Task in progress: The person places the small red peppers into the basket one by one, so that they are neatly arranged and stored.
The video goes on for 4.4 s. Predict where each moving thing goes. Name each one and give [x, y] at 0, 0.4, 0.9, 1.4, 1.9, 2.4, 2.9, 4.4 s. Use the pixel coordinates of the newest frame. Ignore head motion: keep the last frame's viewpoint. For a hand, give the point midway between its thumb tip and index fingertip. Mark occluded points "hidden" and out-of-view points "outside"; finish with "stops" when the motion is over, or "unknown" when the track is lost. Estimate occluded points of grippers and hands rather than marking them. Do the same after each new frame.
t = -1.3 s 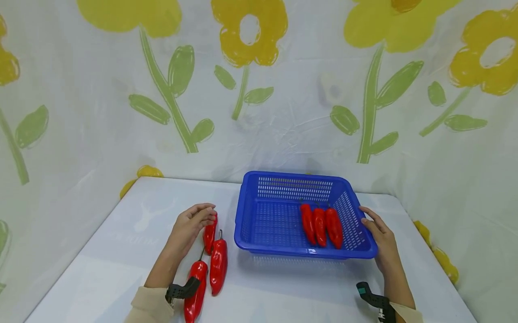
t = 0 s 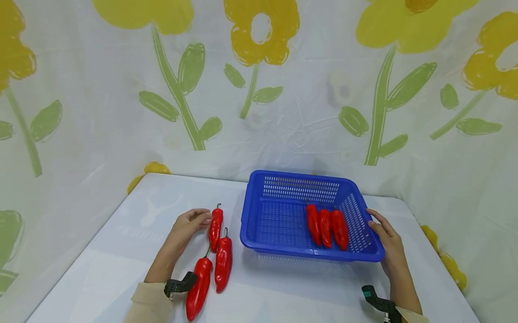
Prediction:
small red pepper: [215, 229] [215, 229] [215, 228] [213, 230] [211, 225] [214, 220] [221, 216] [265, 201]
left hand: [206, 214] [204, 217] [209, 226] [209, 229] [206, 223] [208, 216] [214, 212] [258, 198]

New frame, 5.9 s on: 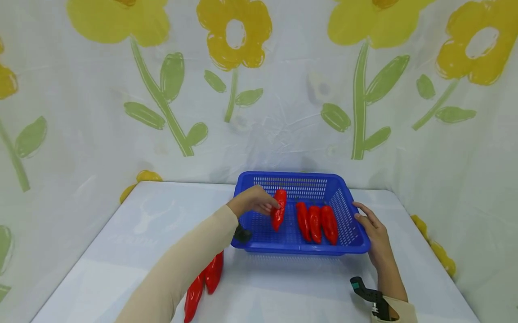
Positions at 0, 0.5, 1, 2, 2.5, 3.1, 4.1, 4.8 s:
small red pepper: [278, 209] [282, 215] [287, 218] [286, 220] [269, 219] stops
left hand: [275, 207] [280, 212] [284, 216] [285, 202] [272, 200] [264, 210] [261, 190] [207, 218]

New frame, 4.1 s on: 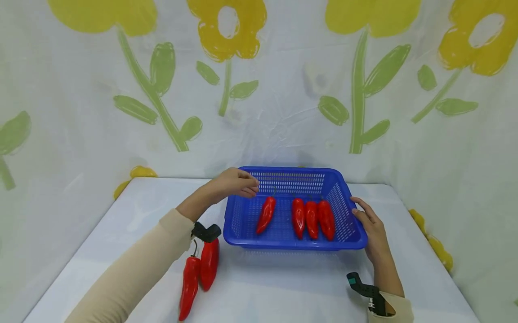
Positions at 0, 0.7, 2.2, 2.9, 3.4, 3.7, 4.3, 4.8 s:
long red pepper: [189, 286] [189, 286] [184, 285] [190, 244] [218, 211] [229, 202] [249, 190] [253, 200]
left hand: [256, 187] [201, 215] [184, 273] [188, 231] [214, 199] [226, 190] [249, 182] [254, 189]

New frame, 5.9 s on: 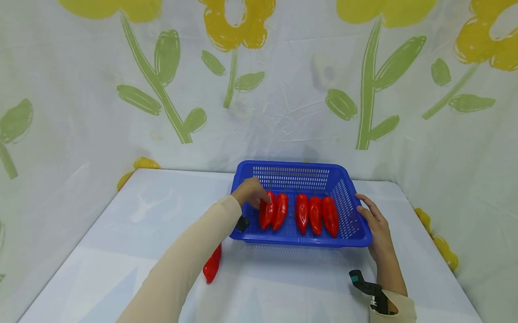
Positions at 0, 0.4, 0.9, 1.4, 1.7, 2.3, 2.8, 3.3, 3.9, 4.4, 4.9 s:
plump red pepper: [213, 260] [213, 260] [213, 260] [213, 260] [213, 260] [213, 260] [213, 260] [213, 260] [213, 260] [210, 258] [203, 247]
left hand: [264, 199] [271, 202] [272, 201] [272, 194] [268, 192] [238, 194] [218, 210] [213, 219] [206, 238] [206, 246] [201, 235]

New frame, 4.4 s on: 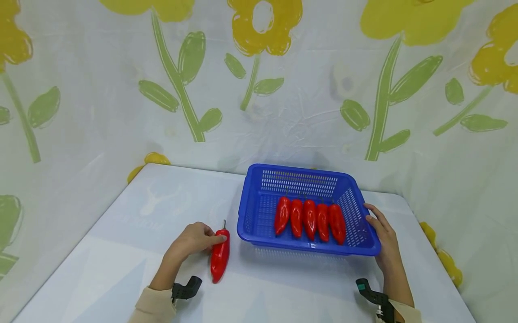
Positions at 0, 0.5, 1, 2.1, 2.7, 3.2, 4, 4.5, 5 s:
plump red pepper: [220, 255] [214, 244] [214, 232] [244, 198] [261, 192] [269, 197] [272, 205] [270, 212] [264, 215]
left hand: [216, 243] [211, 232] [210, 216] [241, 184] [256, 180] [267, 186] [269, 191] [268, 198] [273, 196]

